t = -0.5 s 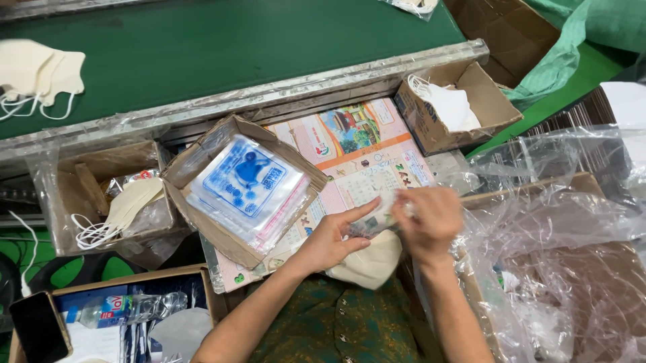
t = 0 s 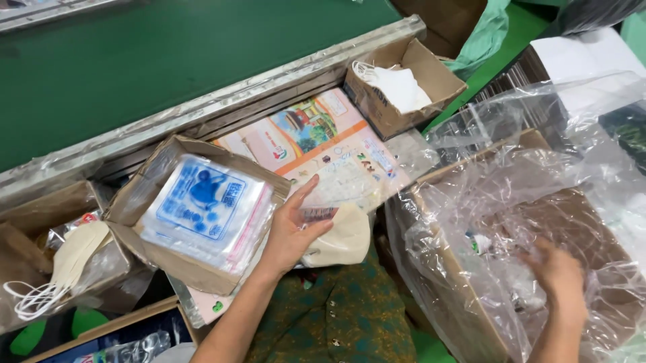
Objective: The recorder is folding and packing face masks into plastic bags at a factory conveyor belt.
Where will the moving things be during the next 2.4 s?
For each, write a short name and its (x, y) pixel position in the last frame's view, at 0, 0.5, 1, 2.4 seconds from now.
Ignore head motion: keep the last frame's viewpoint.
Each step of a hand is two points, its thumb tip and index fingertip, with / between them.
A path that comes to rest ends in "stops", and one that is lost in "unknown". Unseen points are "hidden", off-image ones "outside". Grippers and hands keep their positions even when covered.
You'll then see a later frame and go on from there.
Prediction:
clear plastic bag of cream face masks: (336, 234) (353, 232) (348, 250) (243, 17)
left hand: (332, 221)/(320, 175) (347, 220)/(341, 174) (305, 218)/(326, 202) (146, 156)/(135, 133)
right hand: (526, 252)/(539, 242) (391, 215)/(382, 188) (397, 220)/(380, 205) (301, 112)/(297, 101)

